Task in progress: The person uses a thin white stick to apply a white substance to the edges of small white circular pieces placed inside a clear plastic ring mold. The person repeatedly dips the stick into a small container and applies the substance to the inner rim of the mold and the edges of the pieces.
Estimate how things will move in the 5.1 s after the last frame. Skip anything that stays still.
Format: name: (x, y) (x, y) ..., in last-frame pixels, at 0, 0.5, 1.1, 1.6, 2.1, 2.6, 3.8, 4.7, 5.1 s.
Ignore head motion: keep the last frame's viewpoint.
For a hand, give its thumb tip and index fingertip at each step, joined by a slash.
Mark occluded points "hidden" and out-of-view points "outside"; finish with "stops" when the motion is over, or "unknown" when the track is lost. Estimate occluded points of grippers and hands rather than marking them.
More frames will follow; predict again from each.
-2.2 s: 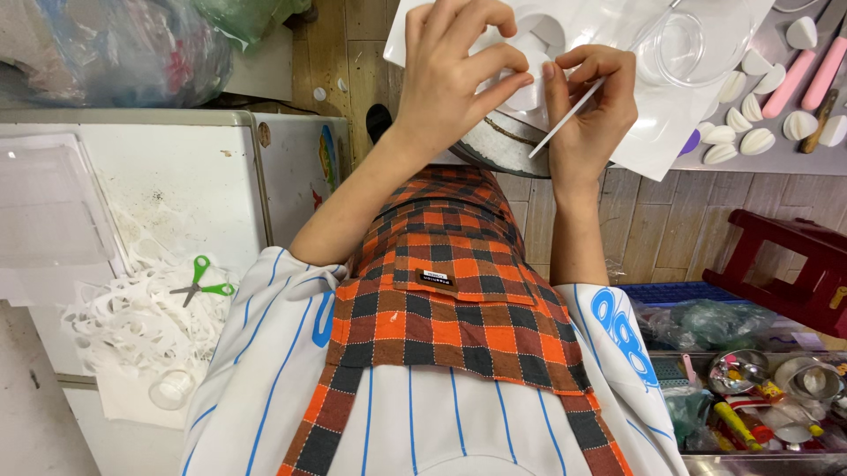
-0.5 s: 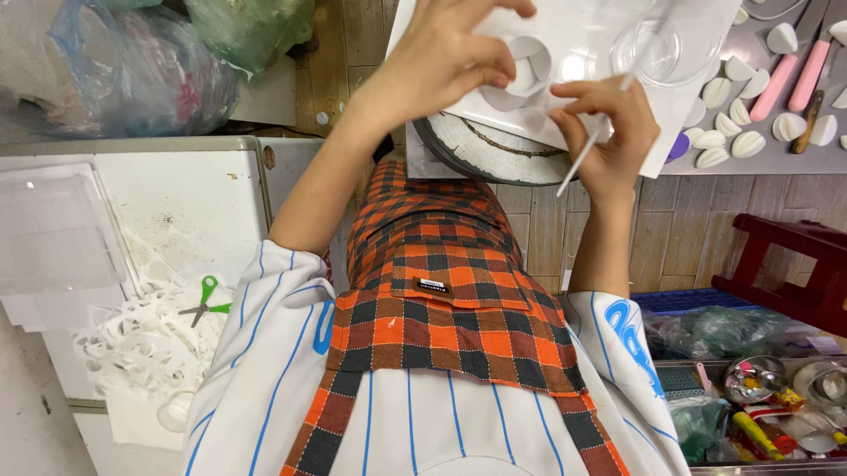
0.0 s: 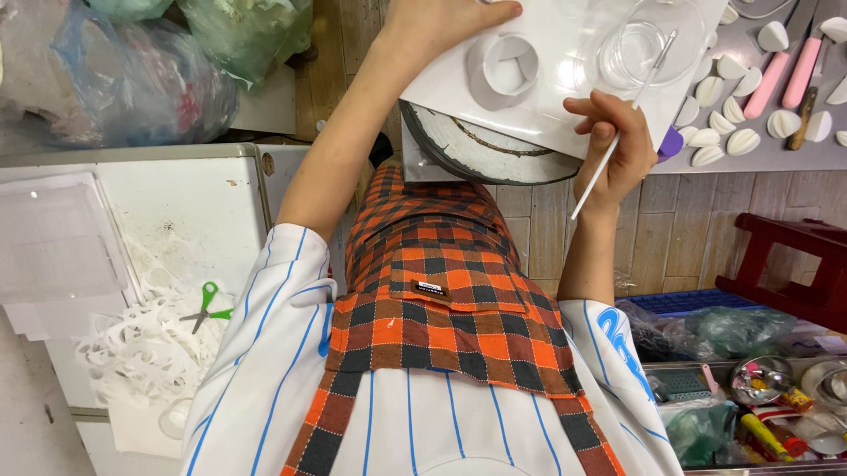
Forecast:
thin white brush: (623, 126) (647, 122) (681, 136) (665, 143) (734, 91) (579, 148) (599, 149) (575, 118) (568, 116)
white paper disc: hidden hidden (596, 112) (496, 107) (473, 106) (447, 83) (446, 80) (511, 98) (501, 97)
right hand: (602, 122)/(597, 93) (606, 125)/(621, 110) (611, 111)/(651, 132) (659, 142)/(681, 66) (700, 46)/(690, 68) (543, 122)/(548, 116) (564, 119)/(566, 121) (534, 91)/(569, 105) (523, 88)/(563, 99)

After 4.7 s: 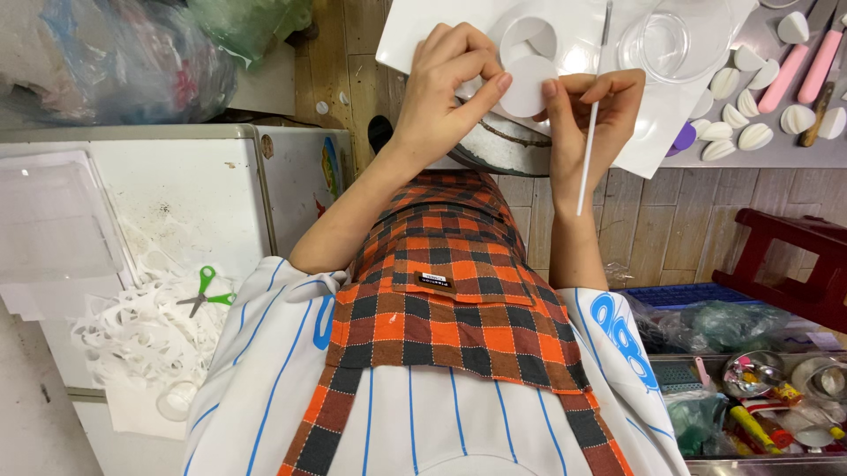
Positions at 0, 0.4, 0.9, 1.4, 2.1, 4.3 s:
thin white brush: (594, 108) (587, 106) (584, 104) (584, 101) (584, 94) (657, 109)
left hand: (507, 79)/(493, 87) (500, 66)/(484, 76) (501, 62)/(484, 74) (502, 59)/(483, 74) (509, 67)/(501, 52) (560, 66)/outside
right hand: (551, 79)/(588, 95) (540, 76)/(582, 88) (544, 70)/(581, 84) (543, 68)/(581, 81) (538, 66)/(583, 77) (647, 95)/(640, 81)

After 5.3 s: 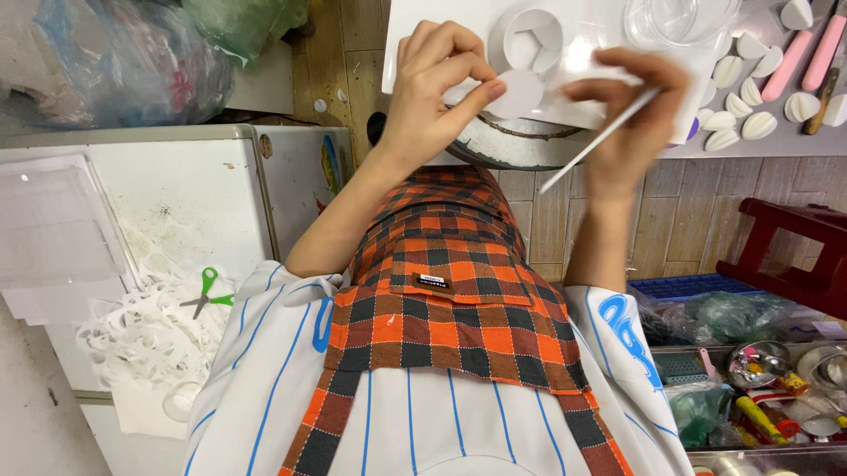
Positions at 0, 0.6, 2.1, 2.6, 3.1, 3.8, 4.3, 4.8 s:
thin white brush: (625, 116) (768, 42) (692, 75) (666, 81) (657, 86) (604, 100) (600, 90) (596, 93)
white paper disc: (515, 94) (492, 128) (492, 134) (491, 134) (490, 132) (524, 82) (522, 77) (520, 75)
left hand: (502, 93)/(486, 86) (490, 114)/(471, 112) (489, 124)/(472, 118) (489, 122)/(471, 118) (489, 122)/(471, 118) (507, 71)/(493, 79) (503, 63)/(487, 78) (502, 61)/(488, 76)
right hand: (620, 75)/(634, 57) (747, 13)/(714, 21) (642, 61)/(608, 69) (617, 67)/(587, 72) (609, 76)/(582, 78) (555, 65)/(593, 80) (551, 53)/(595, 70) (549, 53)/(591, 73)

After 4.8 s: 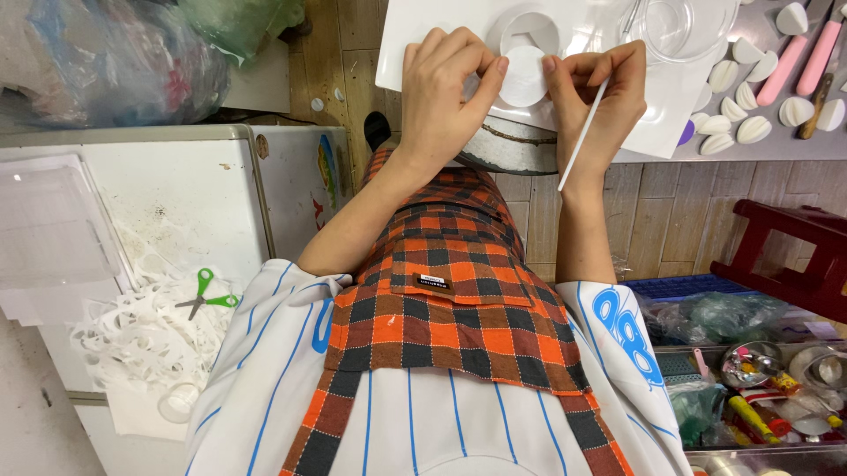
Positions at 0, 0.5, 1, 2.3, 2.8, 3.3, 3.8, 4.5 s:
thin white brush: (600, 95) (596, 94) (586, 92) (598, 89) (576, 104) (683, 135) (668, 113) (647, 82)
white ring-shaped paper flower: (525, 36) (525, 36) (537, 46) (541, 60) (510, 54) stops
white paper disc: (523, 77) (521, 77) (528, 76) (535, 90) hidden hidden hidden hidden
left hand: (505, 62)/(491, 78) (504, 65)/(490, 74) (528, 82)/(517, 70) (524, 84)/(516, 72) unknown
right hand: (553, 55)/(594, 76) (548, 56)/(590, 80) (542, 70)/(571, 86) (559, 77)/(587, 91) (527, 108)/(543, 103) (674, 100)/(652, 66) outside/(730, 5) (595, 74)/(594, 73)

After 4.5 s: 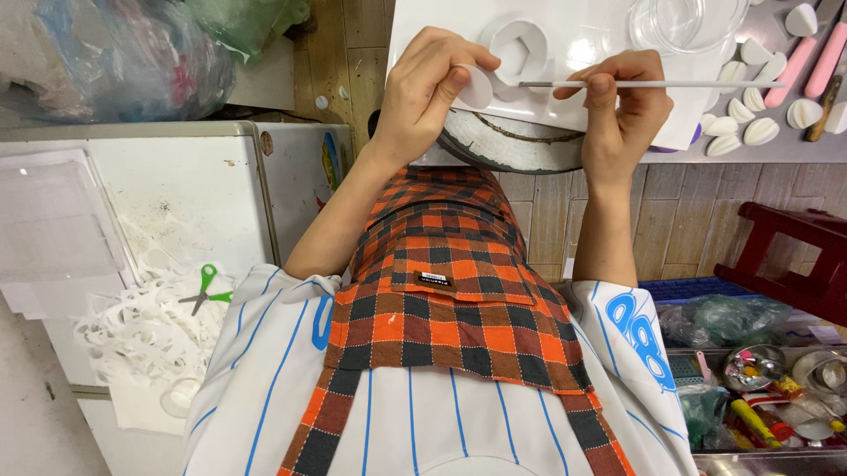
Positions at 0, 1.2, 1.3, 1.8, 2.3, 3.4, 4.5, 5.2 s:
thin white brush: (650, 85) (680, 79) (675, 76) (681, 76) (679, 67) (589, 95) (579, 87) (577, 89)
white paper disc: (470, 87) (471, 82) (470, 81) (471, 81) (472, 81) (510, 82) (504, 82) (514, 79)
left hand: (471, 69)/(478, 75) (469, 63)/(474, 73) (469, 63)/(475, 73) (470, 60)/(479, 67) (469, 61)/(482, 68) (489, 73)/(470, 85) (484, 72)/(464, 84) (511, 80)/(499, 69)
right hand: (599, 76)/(597, 75) (632, 72)/(627, 67) (627, 68)/(620, 65) (632, 58)/(627, 57) (634, 47)/(628, 50) (536, 71)/(565, 85) (528, 63)/(564, 82) (526, 68)/(564, 75)

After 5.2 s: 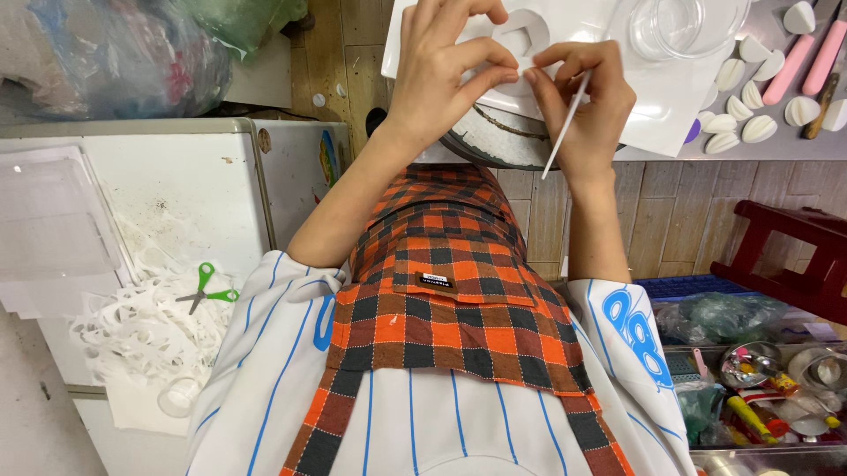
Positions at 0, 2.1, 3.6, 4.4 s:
thin white brush: (581, 87) (651, 95) (788, 48) (638, 87)
right hand: (530, 66)/(568, 73) (611, 69)/(633, 73) (761, 5)/(728, 19) (601, 66)/(569, 71)

